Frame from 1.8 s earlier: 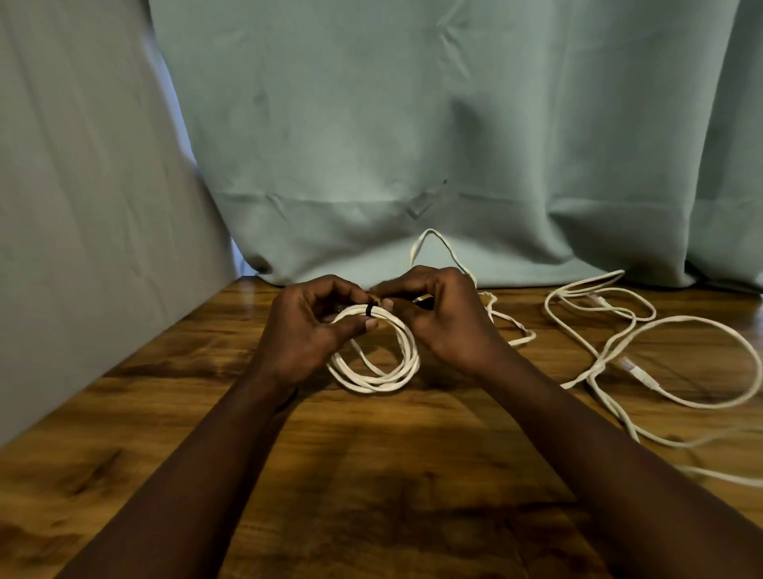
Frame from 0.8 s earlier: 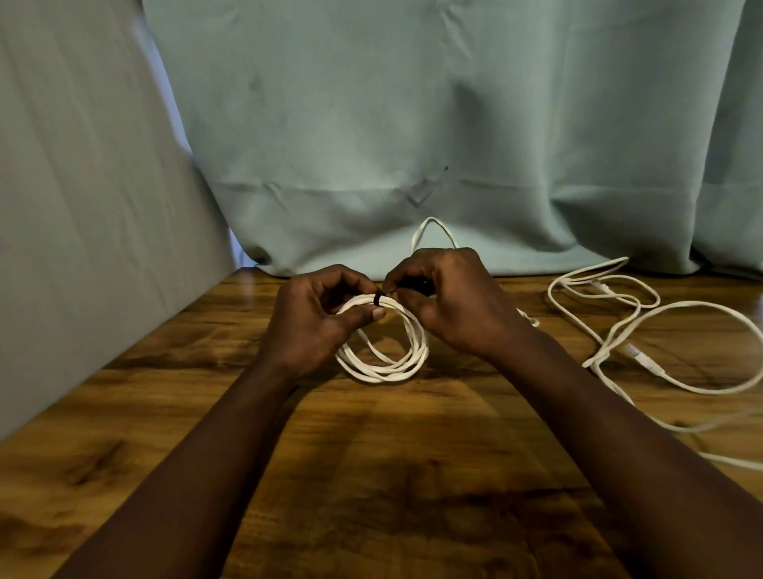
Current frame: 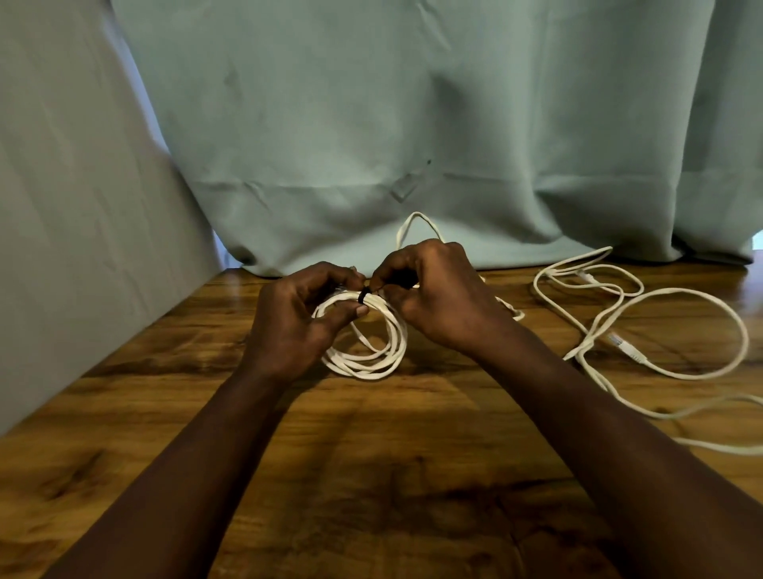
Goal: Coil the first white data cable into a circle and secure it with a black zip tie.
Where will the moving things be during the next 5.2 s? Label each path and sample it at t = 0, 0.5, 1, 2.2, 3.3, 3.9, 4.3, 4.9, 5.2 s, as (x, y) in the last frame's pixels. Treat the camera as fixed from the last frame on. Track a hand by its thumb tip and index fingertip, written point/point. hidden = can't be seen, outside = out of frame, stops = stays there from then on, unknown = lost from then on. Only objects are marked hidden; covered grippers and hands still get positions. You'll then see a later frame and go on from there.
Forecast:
white data cable: (361, 335) (368, 338) (372, 339) (376, 338) (334, 350) (343, 361) (349, 363) (344, 359) (338, 358)
black zip tie: (362, 295) (373, 299) (376, 300) (365, 297) (328, 311) (339, 321) (348, 325) (340, 318) (334, 318)
left hand: (362, 310)/(358, 285) (371, 312)/(365, 283) (377, 314)/(367, 280) (363, 313)/(362, 283) (320, 316)/(332, 293) (331, 327)/(340, 300) (329, 325)/(343, 303) (327, 323)/(336, 295) (326, 323)/(333, 298)
right hand: (384, 287)/(368, 281) (385, 302)/(390, 284) (388, 307)/(381, 291) (377, 294)/(377, 289) (359, 320)/(348, 307) (362, 324)/(346, 313) (368, 332)/(365, 308) (361, 324)/(345, 315) (353, 321)/(339, 316)

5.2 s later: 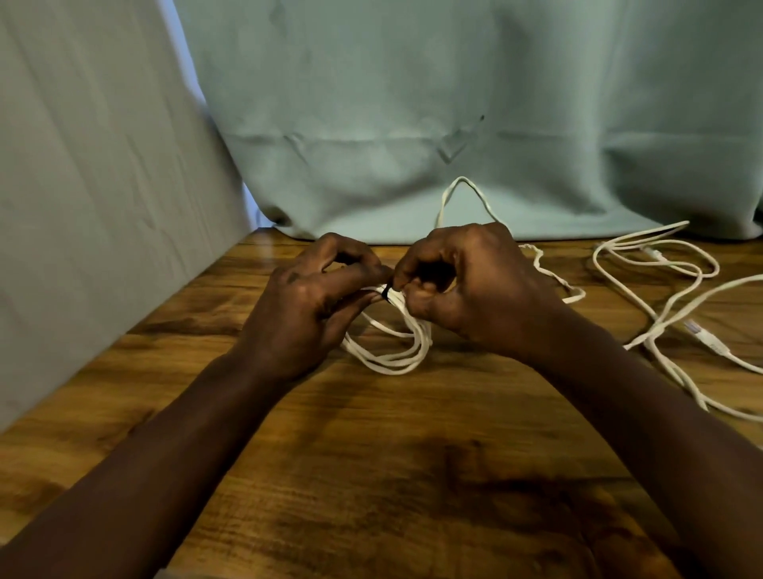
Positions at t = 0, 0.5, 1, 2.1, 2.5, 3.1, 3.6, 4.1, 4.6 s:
white data cable: (387, 332) (390, 329) (389, 329) (384, 297) (388, 304) (382, 298) (388, 301) (395, 301) (384, 300)
black zip tie: (386, 290) (398, 293) (398, 293) (382, 268) (390, 284) (386, 281) (385, 287) (391, 292) (380, 281)
left hand: (375, 294)/(384, 267) (378, 293)/(385, 256) (377, 290)/(382, 265) (360, 276)/(351, 270) (367, 283)/(360, 282) (364, 289)/(359, 275) (368, 294)/(363, 274) (371, 292)/(368, 274) (363, 286)/(362, 270)
right hand: (408, 294)/(394, 288) (410, 293)/(413, 269) (406, 305)/(416, 275) (392, 270)/(391, 268) (400, 298)/(393, 285) (392, 282)/(394, 280) (386, 290)/(390, 284) (397, 305)/(410, 287) (393, 284)/(397, 286)

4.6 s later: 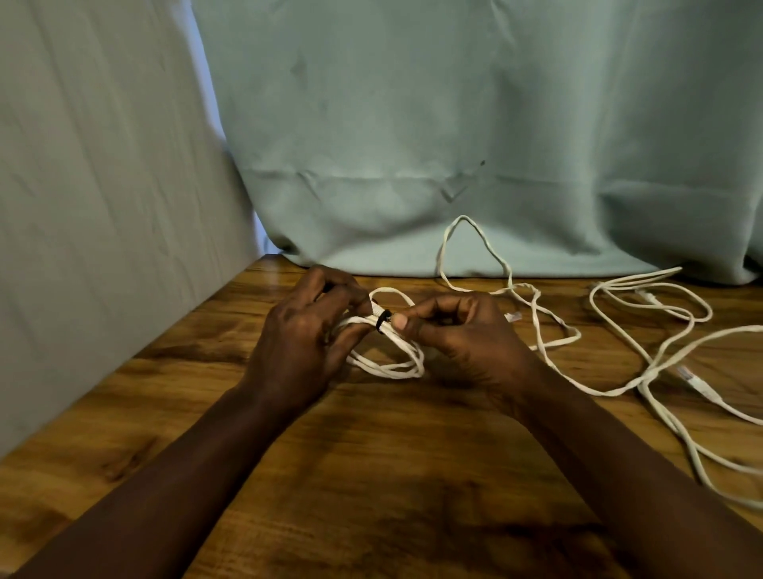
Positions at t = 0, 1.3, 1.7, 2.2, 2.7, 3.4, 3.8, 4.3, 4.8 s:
white data cable: (385, 337) (386, 339) (387, 338) (384, 335) (385, 336) (385, 323) (387, 326) (395, 321) (398, 324)
black zip tie: (383, 319) (382, 327) (384, 324) (392, 325) (385, 322) (387, 316) (392, 318) (386, 330) (385, 339)
left hand: (366, 322)/(366, 306) (367, 329)/(365, 313) (366, 326)/(362, 308) (371, 328)/(368, 311) (368, 327)/(362, 311) (368, 315)/(364, 297) (375, 325)/(373, 303) (375, 329)/(379, 321) (380, 338)/(381, 338)
right hand: (395, 322)/(398, 324) (388, 330)/(390, 326) (396, 325)/(397, 323) (404, 324)/(398, 324) (392, 319)/(392, 320) (394, 317)/(396, 322) (400, 316)/(399, 319) (393, 329)/(397, 333) (388, 341)/(396, 344)

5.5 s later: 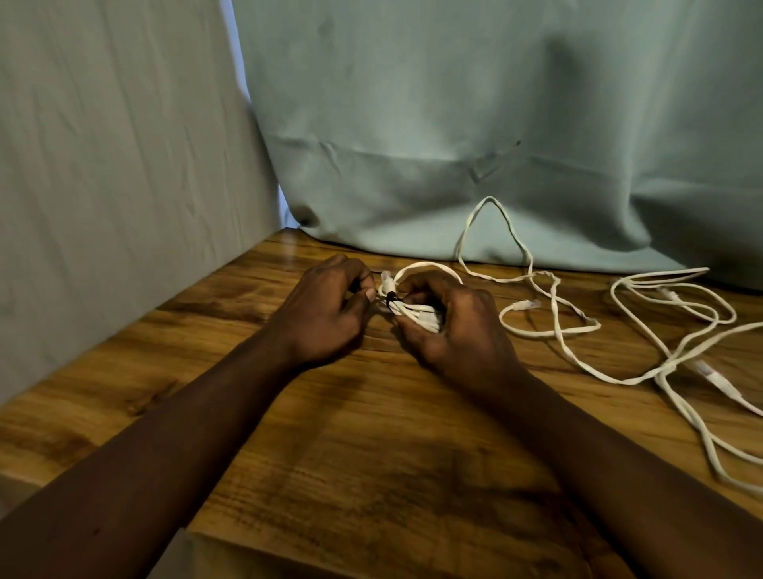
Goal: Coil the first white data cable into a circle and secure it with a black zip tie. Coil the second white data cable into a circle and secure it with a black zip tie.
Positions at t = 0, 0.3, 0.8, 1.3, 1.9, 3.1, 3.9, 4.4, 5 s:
white data cable: (417, 302) (417, 294) (356, 221) (287, 253) (295, 254) (286, 254) stops
black zip tie: (391, 297) (405, 288) (336, 240) hidden hidden hidden hidden hidden hidden
white data cable: (554, 304) (554, 304) (554, 304) (554, 304) (554, 304) (580, 298) (545, 285) (506, 310) (532, 228)
left hand: (372, 291)/(373, 296) (365, 299)/(372, 268) (330, 244)/(332, 222) (263, 243)/(262, 266) (275, 230)/(262, 245) (520, 329)/(538, 304) (487, 219)/(473, 233) (490, 182)/(546, 238) (490, 206)/(495, 211)
right hand: (396, 320)/(400, 290) (410, 309)/(412, 283) (408, 299)/(419, 244) (386, 326)/(381, 286) (382, 335)/(380, 301) (551, 286)/(550, 275) (471, 259)/(457, 254) (509, 166)/(529, 244) outside

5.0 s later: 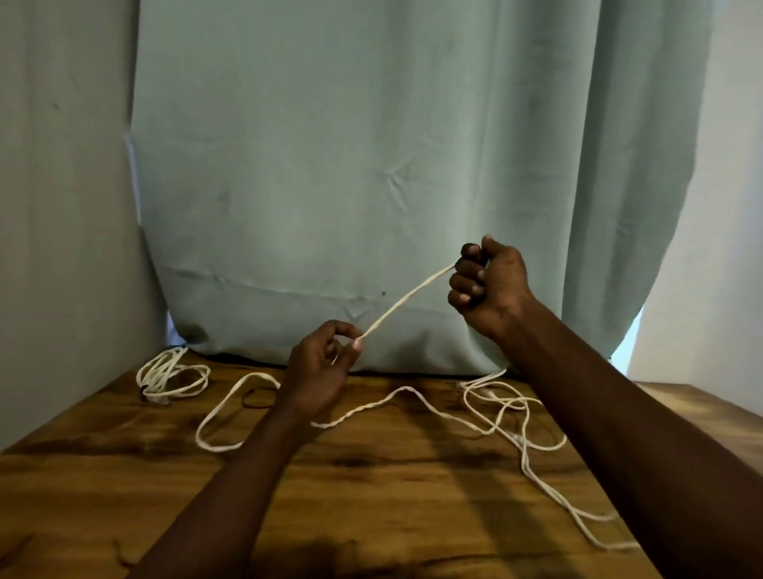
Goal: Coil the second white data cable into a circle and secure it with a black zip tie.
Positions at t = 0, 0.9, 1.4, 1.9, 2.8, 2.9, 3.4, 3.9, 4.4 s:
white data cable: (376, 358) (367, 396) (367, 417) (410, 393) (402, 404) (393, 392) (390, 423) (382, 413) (382, 418)
left hand: (354, 337)/(358, 341) (362, 348)/(365, 363) (367, 360)/(358, 393) (362, 371)/(361, 369) (401, 407)/(408, 396) (399, 390)/(392, 373) (383, 396)/(386, 395) (382, 362)/(391, 386) (376, 397)/(380, 397)
right hand: (482, 240)/(475, 254) (374, 345)/(389, 380) (381, 371)/(387, 393) (452, 355)/(455, 379) (407, 350)/(387, 380) (398, 352)/(373, 385) (401, 362)/(414, 393) (397, 363)/(400, 378) (398, 363)/(400, 384)

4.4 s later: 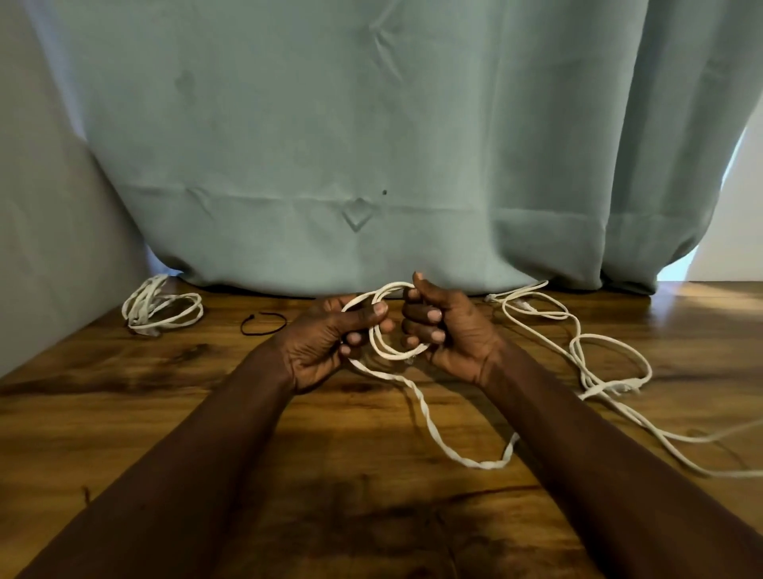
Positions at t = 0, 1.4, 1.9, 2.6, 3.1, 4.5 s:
white data cable: (393, 338) (413, 331) (438, 298) (395, 332) (392, 349) (394, 353)
left hand: (386, 313)/(391, 314) (313, 254)/(297, 266) (399, 309)/(393, 305) (399, 314)/(401, 283) (383, 290)/(383, 302) (393, 286)/(410, 321)
right hand: (411, 273)/(414, 297) (424, 283)/(449, 299) (466, 237)/(467, 262) (403, 272)/(391, 311) (395, 288)/(422, 312) (392, 286)/(390, 320)

